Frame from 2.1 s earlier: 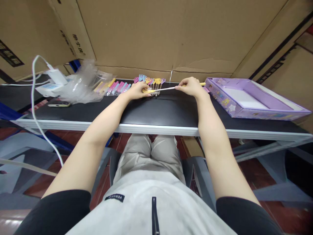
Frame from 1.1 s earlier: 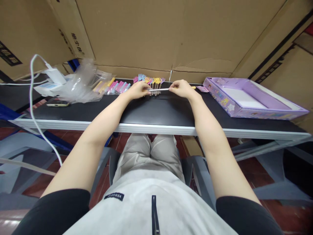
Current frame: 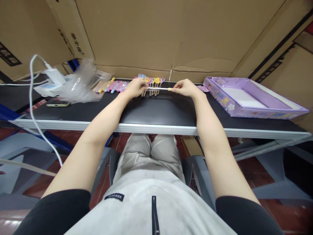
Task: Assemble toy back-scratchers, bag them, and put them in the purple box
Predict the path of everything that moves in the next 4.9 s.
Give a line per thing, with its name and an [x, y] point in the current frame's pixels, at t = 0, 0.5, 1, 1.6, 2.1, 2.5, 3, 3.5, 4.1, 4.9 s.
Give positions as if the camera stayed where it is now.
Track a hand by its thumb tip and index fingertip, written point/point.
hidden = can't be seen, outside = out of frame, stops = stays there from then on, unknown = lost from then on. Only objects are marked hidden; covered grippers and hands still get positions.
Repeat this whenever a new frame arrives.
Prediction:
yellow toy back-scratcher: [157, 89] [155, 89] [151, 90] [145, 89] [141, 89] [141, 89] [141, 91] [140, 91] stops
clear plastic sleeve bag: [122, 86] [125, 87] [127, 87] [128, 86] [126, 83] [126, 85] [127, 88] stops
left hand: [146, 89]/[147, 90] [149, 89]/[150, 91] [153, 91]/[154, 92] [152, 91]/[154, 93] [148, 91]/[151, 92] [148, 92]/[151, 93] [149, 94]/[151, 95] [148, 95]/[152, 95] [149, 95]/[153, 95] [150, 92]/[154, 93]
right hand: [167, 91]/[172, 92] [163, 91]/[169, 91] [161, 91]/[167, 92] [154, 96]/[162, 91] [167, 98]/[169, 98] [164, 99]/[167, 98] [162, 100]/[167, 98] [160, 99]/[165, 97] [162, 98]/[164, 97] [158, 97]/[153, 93]

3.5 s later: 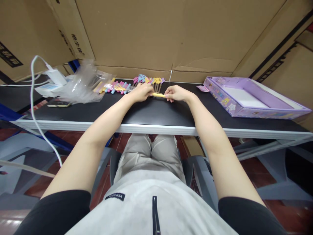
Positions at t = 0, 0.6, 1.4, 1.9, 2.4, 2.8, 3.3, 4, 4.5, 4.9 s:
yellow toy back-scratcher: [141, 91] [141, 91] [139, 91] [138, 91] [139, 91] [138, 91] [139, 90] [146, 88] [148, 88] [154, 87]
clear plastic sleeve bag: [128, 88] [128, 87] [128, 89] [128, 90] [128, 89] [128, 89] [129, 88] [137, 82] [140, 79] [146, 76]
left hand: [149, 95]/[152, 95] [150, 95]/[153, 95] [151, 92]/[154, 93] [150, 93]/[154, 94] [150, 93]/[154, 93] [149, 93]/[153, 93] [150, 91]/[154, 92] [152, 94]/[156, 97] [153, 95]/[159, 98] [161, 97]/[167, 100]
right hand: [161, 99]/[165, 97] [162, 98]/[164, 97] [158, 97]/[153, 93] [157, 100]/[152, 96] [157, 97]/[157, 97] [156, 94]/[159, 95] [158, 94]/[161, 93] [160, 101]/[164, 98] [160, 100]/[164, 99] [157, 88]/[162, 91]

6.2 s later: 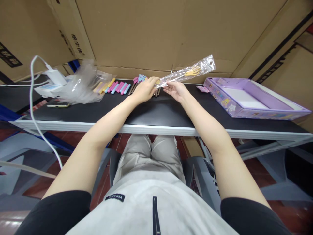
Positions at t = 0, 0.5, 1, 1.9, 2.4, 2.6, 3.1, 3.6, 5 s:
yellow toy back-scratcher: [175, 78] [169, 82] [161, 84] [137, 91] [138, 90] [136, 91] [134, 91] [133, 92] [129, 94]
clear plastic sleeve bag: [185, 73] [180, 77] [173, 81] [149, 91] [150, 90] [149, 90] [147, 90] [146, 89] [144, 92]
left hand: [155, 89]/[161, 79] [154, 93]/[157, 84] [148, 91]/[149, 91] [128, 93]/[130, 94] [131, 92]/[131, 92] [129, 92]/[130, 93] [126, 93]/[129, 94] [142, 92]/[145, 84] [161, 95]/[165, 88]
right hand: [162, 81]/[166, 81] [159, 85]/[162, 83] [162, 84]/[163, 83] [172, 92]/[170, 88] [172, 93]/[171, 85] [169, 94]/[169, 86] [167, 94]/[167, 89] [168, 93]/[167, 90] [165, 94]/[165, 90]

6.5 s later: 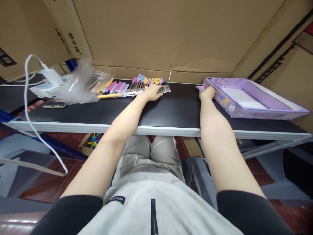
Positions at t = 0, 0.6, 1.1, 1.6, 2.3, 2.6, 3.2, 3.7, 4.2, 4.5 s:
small pink label card: [200, 88] [201, 80] [182, 76] [175, 79] [172, 85] [171, 87] [172, 86] [170, 87] stops
left hand: [161, 94]/[163, 87] [163, 95]/[164, 86] [166, 96]/[169, 85] [166, 96]/[171, 87] [165, 95]/[167, 83] [164, 95]/[165, 82] [164, 97]/[166, 83] [165, 97]/[164, 86] stops
right hand: [202, 93]/[206, 87] [201, 84]/[202, 78] [182, 76]/[181, 75] [174, 82]/[175, 80] [172, 89]/[171, 85] [171, 90]/[172, 86] [171, 90]/[173, 85] [168, 93]/[170, 87] [171, 87]/[172, 88] [170, 89]/[172, 88]

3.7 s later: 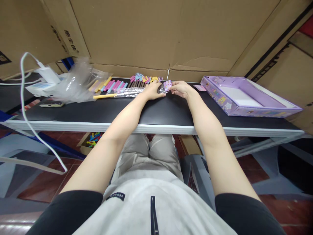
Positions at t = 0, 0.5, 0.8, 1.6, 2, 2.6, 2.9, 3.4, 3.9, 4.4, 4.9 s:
yellow toy back-scratcher: [124, 94] [123, 94] [123, 94] [124, 94] [124, 94] [123, 94] [123, 94] [123, 94] [123, 94] [128, 93] [137, 92]
clear plastic sleeve bag: [140, 91] [140, 92] [140, 91] [140, 91] [140, 91] [140, 91] [139, 91] [140, 92] [139, 91] [144, 91] [151, 89]
small pink label card: [168, 86] [168, 86] [168, 87] [166, 89] [165, 88] [164, 89] [162, 89] [162, 89] [162, 89] [165, 87] [172, 85]
left hand: [164, 96]/[163, 85] [163, 96]/[163, 85] [164, 96]/[163, 85] [163, 96]/[164, 85] [164, 97]/[164, 85] [163, 96]/[164, 85] [163, 96]/[164, 85] [163, 96]/[164, 85] [164, 96]/[164, 85] [162, 95]/[160, 82] [152, 94]/[147, 89]
right hand: [166, 92]/[168, 86] [169, 86]/[170, 86] [168, 87]/[171, 86] [165, 89]/[169, 88] [167, 88]/[168, 88] [166, 88]/[168, 88] [165, 88]/[168, 88] [166, 87]/[168, 86] [163, 88]/[166, 86] [165, 89]/[168, 85] [172, 85]/[174, 82]

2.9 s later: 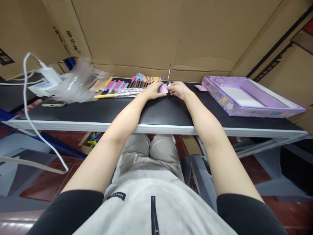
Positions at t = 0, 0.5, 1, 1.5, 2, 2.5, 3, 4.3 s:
yellow toy back-scratcher: [124, 94] [124, 94] [124, 94] [129, 93] [138, 92] [141, 89] [141, 85] [142, 78]
clear plastic sleeve bag: [140, 91] [140, 92] [140, 91] [145, 91] [152, 90] [155, 82] [146, 72] [133, 72]
small pink label card: [163, 89] [163, 89] [163, 89] [166, 87] [173, 85] [175, 75] [150, 54] [114, 59]
left hand: [164, 96]/[165, 85] [164, 96]/[165, 85] [165, 96]/[165, 85] [163, 95]/[161, 82] [152, 94]/[148, 89] [150, 90]/[149, 87] [150, 77]/[148, 77] [144, 77]/[142, 73]
right hand: [166, 88]/[169, 88] [167, 87]/[169, 86] [164, 88]/[167, 86] [166, 89]/[169, 85] [173, 85]/[175, 82] [175, 76]/[179, 77] [161, 86]/[163, 85] [159, 93]/[160, 89]

